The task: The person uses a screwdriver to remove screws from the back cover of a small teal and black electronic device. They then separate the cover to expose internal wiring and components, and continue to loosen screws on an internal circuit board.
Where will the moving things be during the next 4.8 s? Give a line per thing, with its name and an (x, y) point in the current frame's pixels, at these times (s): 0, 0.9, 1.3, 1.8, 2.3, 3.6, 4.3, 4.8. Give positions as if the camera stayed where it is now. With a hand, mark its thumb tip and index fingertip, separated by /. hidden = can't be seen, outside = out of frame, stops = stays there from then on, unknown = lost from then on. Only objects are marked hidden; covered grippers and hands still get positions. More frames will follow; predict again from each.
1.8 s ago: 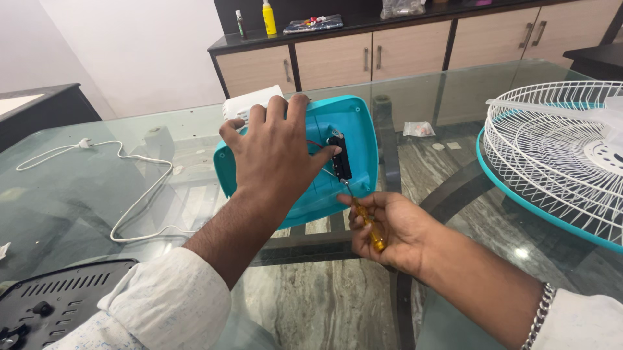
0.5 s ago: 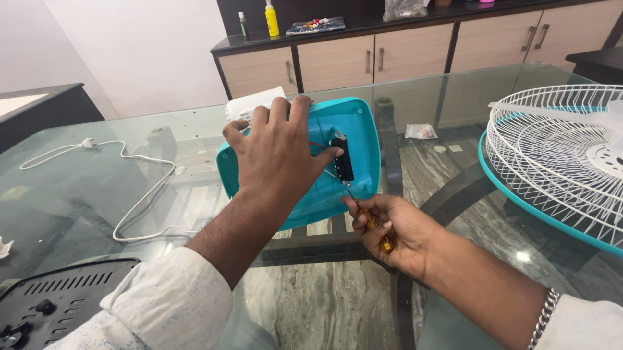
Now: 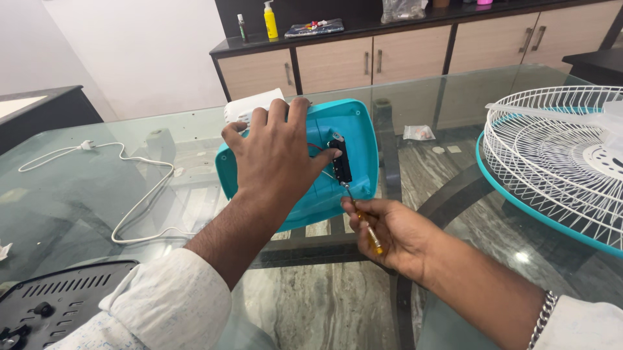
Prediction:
yellow-handled screwdriver: (366, 225) (360, 199) (371, 221) (370, 227) (380, 222) (369, 226) (367, 227) (376, 216)
right hand: (358, 203)/(347, 206) (351, 202)/(347, 200) (356, 199)/(349, 202) (353, 212)/(350, 202) (374, 199)/(345, 201) (359, 203)/(349, 204) (350, 215)/(351, 201) (364, 197)/(346, 198)

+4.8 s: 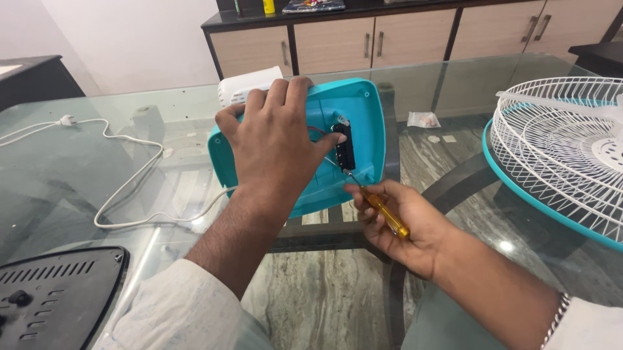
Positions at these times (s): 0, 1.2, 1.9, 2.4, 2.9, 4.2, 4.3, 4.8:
yellow-handled screwdriver: (381, 209) (360, 191) (374, 205) (373, 209) stops
right hand: (369, 189)/(350, 190) (355, 187)/(342, 192) (357, 184)/(348, 197) (358, 186)/(343, 188) (358, 187)/(345, 191) (363, 190)/(352, 194) stops

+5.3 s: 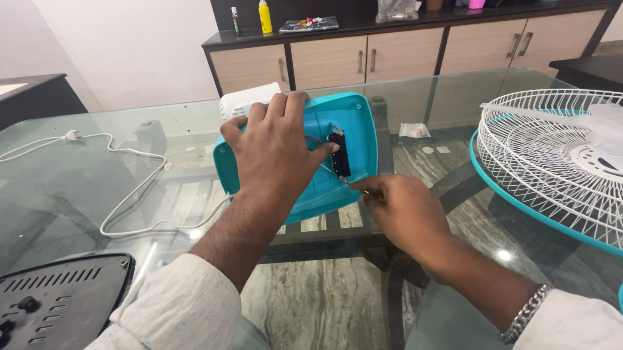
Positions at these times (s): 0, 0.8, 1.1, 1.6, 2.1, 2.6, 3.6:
yellow-handled screwdriver: (367, 195) (373, 174) (376, 172) (360, 175) (353, 185) (360, 187) (367, 182)
left hand: (329, 153)/(302, 101) (329, 152)/(302, 100) (329, 152)/(301, 101) (327, 156)/(301, 100) (321, 153)/(312, 128) (338, 193)/(343, 196) (348, 186)/(351, 187)
right hand: (369, 200)/(357, 185) (347, 180)/(346, 191) (348, 181)/(348, 188) (348, 187)/(357, 183) (345, 195)/(354, 184) (348, 194)/(357, 183) (353, 188)/(354, 178)

